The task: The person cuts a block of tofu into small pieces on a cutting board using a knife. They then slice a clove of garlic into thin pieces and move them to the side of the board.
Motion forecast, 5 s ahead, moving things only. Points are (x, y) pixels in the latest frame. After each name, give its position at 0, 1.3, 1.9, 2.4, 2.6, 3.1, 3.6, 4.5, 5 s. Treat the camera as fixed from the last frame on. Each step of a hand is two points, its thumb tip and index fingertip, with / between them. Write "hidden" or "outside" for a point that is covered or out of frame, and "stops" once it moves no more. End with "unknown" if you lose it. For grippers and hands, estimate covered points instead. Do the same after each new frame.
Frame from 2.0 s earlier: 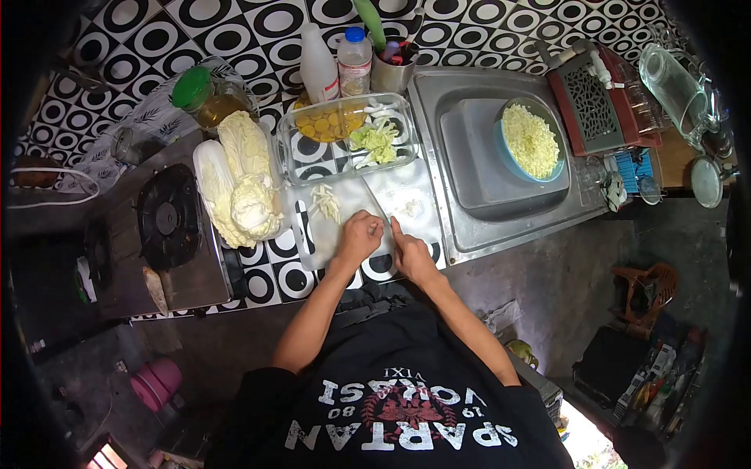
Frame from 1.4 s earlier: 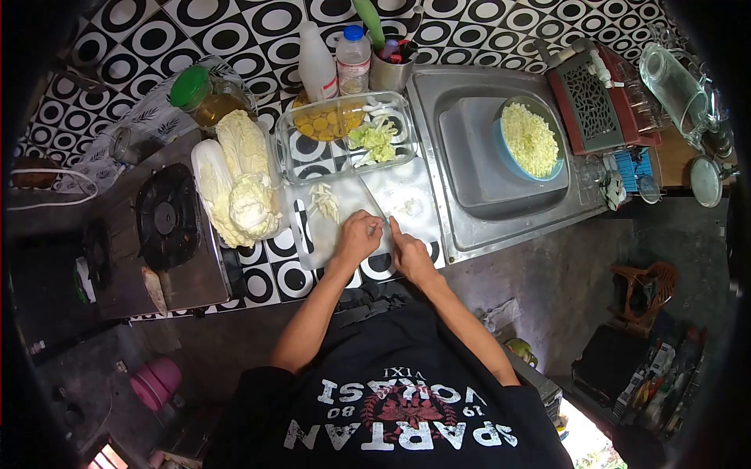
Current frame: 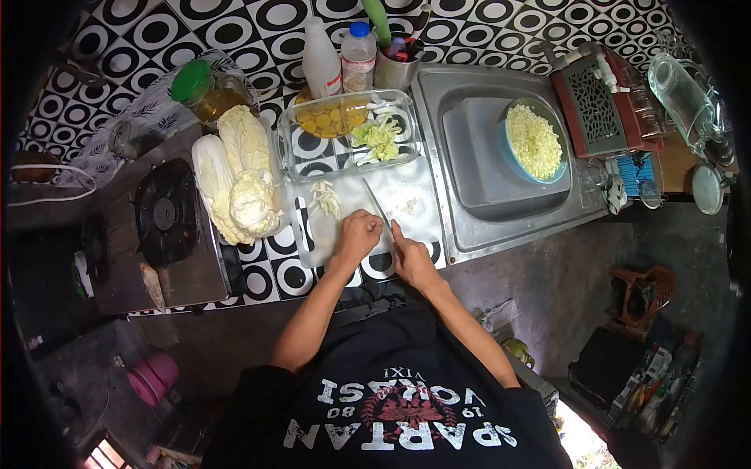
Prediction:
knife with a light blue handle: (380, 209) (401, 218) (395, 227) (398, 215) (397, 221) (388, 206) (390, 214) (383, 205) (384, 210)
left hand: (379, 226)/(381, 222) (344, 227)/(340, 218) (340, 228)/(336, 225) (384, 225)/(382, 219) stops
right hand: (398, 254)/(395, 221) (417, 258)/(415, 231) (416, 268)/(411, 240) (412, 253)/(413, 226) (410, 259)/(412, 232) (404, 251)/(403, 218) (405, 259)/(405, 227) (400, 251)/(397, 215) (400, 257)/(398, 222)

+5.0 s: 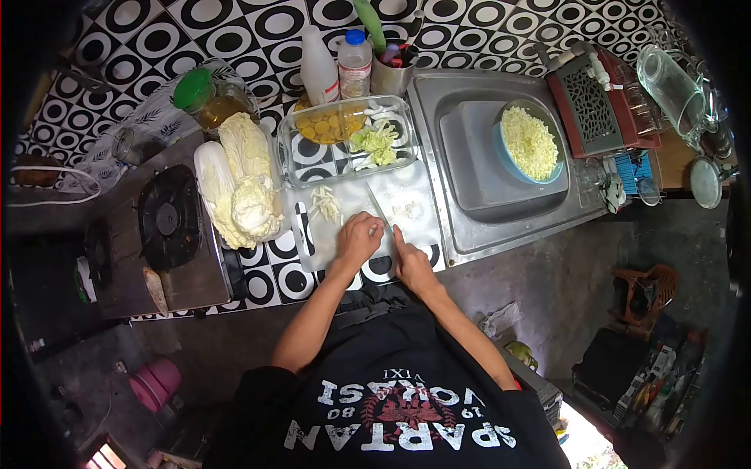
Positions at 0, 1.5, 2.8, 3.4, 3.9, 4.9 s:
knife with a light blue handle: (383, 213) (379, 209) (397, 223) (413, 221) (384, 250) (399, 227)
peeled garlic piece: hidden hidden hidden hidden (334, 232) (376, 216)
left hand: (379, 227)/(380, 225) (376, 226)/(378, 224) (365, 238)/(362, 228) (342, 224)/(339, 215) (336, 241)/(331, 227) (378, 223)/(377, 211)
right hand: (400, 260)/(397, 226) (396, 253)/(394, 221) (410, 259)/(411, 230) (434, 255)/(428, 229) (406, 283)/(402, 259) (416, 258)/(416, 248)

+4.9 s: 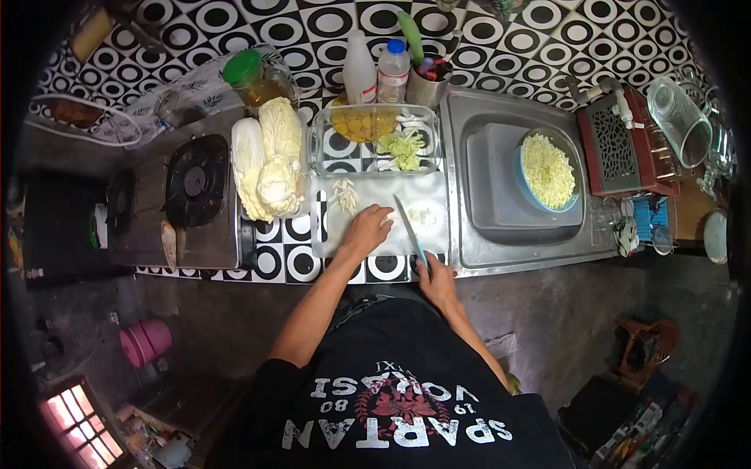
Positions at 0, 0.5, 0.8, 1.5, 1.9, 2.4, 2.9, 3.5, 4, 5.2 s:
knife with a light blue handle: (411, 230) (403, 235) (398, 222) (394, 217) (393, 227) (394, 228) (392, 223) (392, 222) (412, 231) (408, 226)
left hand: (391, 223)/(392, 211) (387, 225)/(386, 222) (386, 226)/(386, 224) (386, 228)/(386, 226) (385, 227)/(386, 227) (384, 228)/(385, 224) (383, 228)/(384, 225) (382, 227)/(384, 224) (344, 245)/(343, 232) (390, 226)/(390, 224)
right hand: (421, 262)/(423, 253) (412, 270)/(420, 273) (404, 259)/(413, 258) (402, 261)/(410, 253) (398, 263)/(407, 264) (397, 269)/(406, 265) (397, 260)/(406, 257) (396, 257)/(405, 255) (414, 266)/(422, 270) (414, 259)/(421, 264)

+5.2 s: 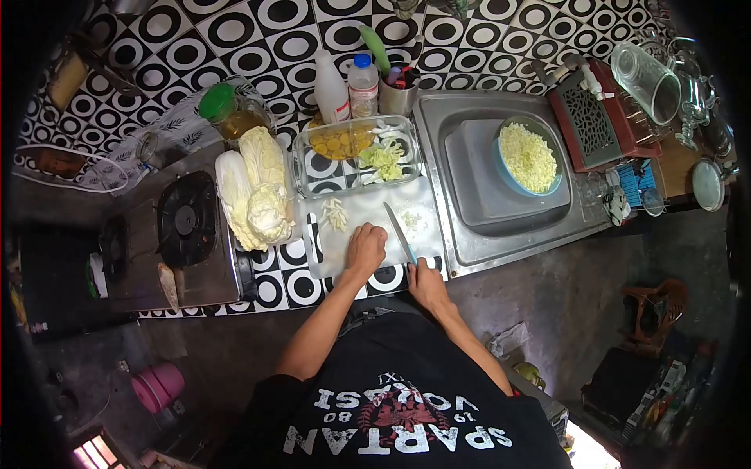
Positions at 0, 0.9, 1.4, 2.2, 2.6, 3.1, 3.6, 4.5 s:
knife with a light blue handle: (400, 234) (391, 230) (388, 224) (391, 236) (387, 229) (384, 224) (384, 230) (396, 239)
left hand: (382, 237)/(382, 236) (380, 240)/(381, 235) (380, 239)/(382, 236) (380, 240)/(381, 237) (380, 239)/(382, 236) (379, 239)/(381, 235) (380, 242)/(380, 237) (343, 242)/(336, 231)
right hand: (412, 266)/(419, 270) (402, 268)/(410, 260) (400, 268)/(408, 256) (401, 279)/(408, 270) (398, 270)/(405, 259) (394, 268)/(403, 255) (395, 271)/(403, 262) (408, 271)/(415, 271)

